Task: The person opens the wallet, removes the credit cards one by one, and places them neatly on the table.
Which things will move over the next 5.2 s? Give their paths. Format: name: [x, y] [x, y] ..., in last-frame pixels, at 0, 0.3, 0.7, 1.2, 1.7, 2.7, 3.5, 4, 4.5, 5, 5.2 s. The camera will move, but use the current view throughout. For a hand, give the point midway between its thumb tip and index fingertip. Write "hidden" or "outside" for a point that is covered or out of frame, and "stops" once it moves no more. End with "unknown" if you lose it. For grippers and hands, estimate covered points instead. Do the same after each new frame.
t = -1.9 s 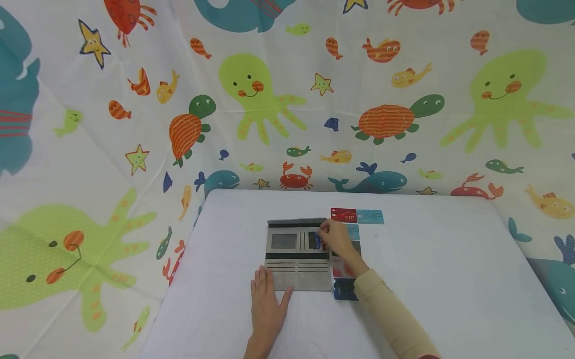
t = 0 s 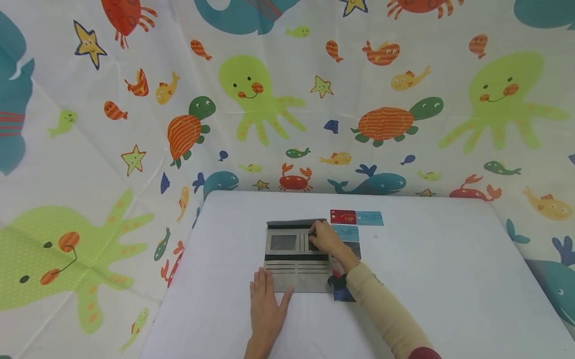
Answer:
plain black card: [313, 243] [313, 244] [312, 244] [313, 244] [315, 243] [315, 242] [316, 242] [317, 243] [319, 243] [324, 240] [327, 238]
right hand: [305, 237] [306, 238] [307, 238] [308, 238] [309, 238] [310, 237] [315, 237] [314, 240] [320, 240] [330, 241] [331, 239]

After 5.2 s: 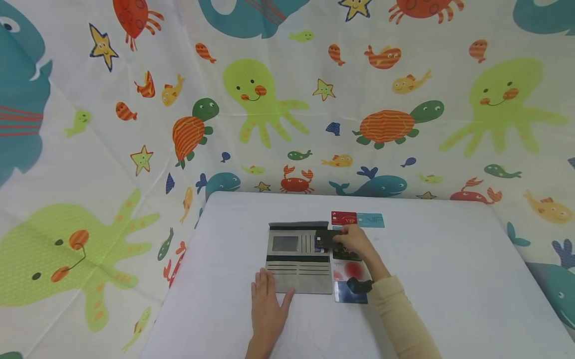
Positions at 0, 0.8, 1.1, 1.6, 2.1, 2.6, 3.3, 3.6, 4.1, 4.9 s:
plain black card: [329, 239] [354, 227] [367, 229] [377, 234] stops
right hand: [332, 240] [357, 232] [373, 231] [385, 235] [384, 238] [382, 238] [384, 238] [383, 239] [379, 233] [344, 229]

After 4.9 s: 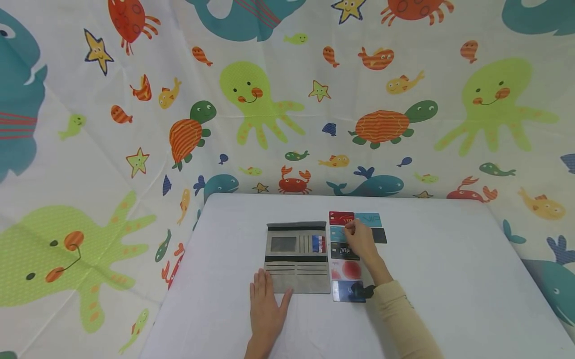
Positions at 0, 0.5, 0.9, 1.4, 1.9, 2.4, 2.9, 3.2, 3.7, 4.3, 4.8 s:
right hand: [341, 229] [327, 232] [320, 235] [312, 238] [310, 240] [309, 241] [309, 241] [309, 241] [311, 240] [317, 240] [317, 242]

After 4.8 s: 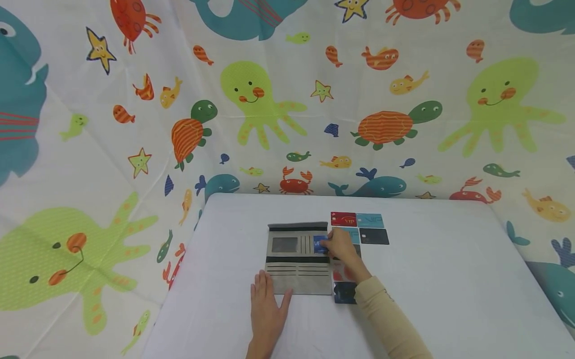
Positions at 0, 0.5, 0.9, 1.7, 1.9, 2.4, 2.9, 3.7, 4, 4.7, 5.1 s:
blue VIP card: [321, 244] [322, 244] [323, 244] [326, 243] [327, 243] [329, 241] [343, 232] [371, 244] [377, 248] [379, 254] [377, 253]
right hand: [319, 243] [322, 246] [325, 245] [330, 241] [330, 241] [334, 238] [349, 233] [380, 245] [386, 250] [388, 257] [387, 256]

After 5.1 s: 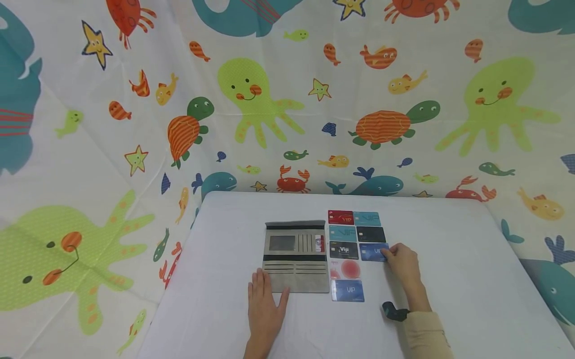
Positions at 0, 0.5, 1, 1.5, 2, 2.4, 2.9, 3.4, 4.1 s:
right hand: [384, 255] [383, 254] [369, 242] [354, 239] [346, 239] [345, 240] [344, 241] [335, 241] [323, 241]

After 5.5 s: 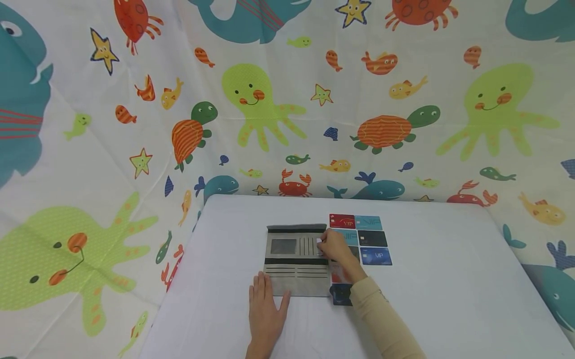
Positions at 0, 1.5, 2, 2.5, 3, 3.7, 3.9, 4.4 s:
right hand: [315, 244] [317, 243] [318, 243] [318, 243] [317, 243] [323, 243] [327, 242] [331, 242]

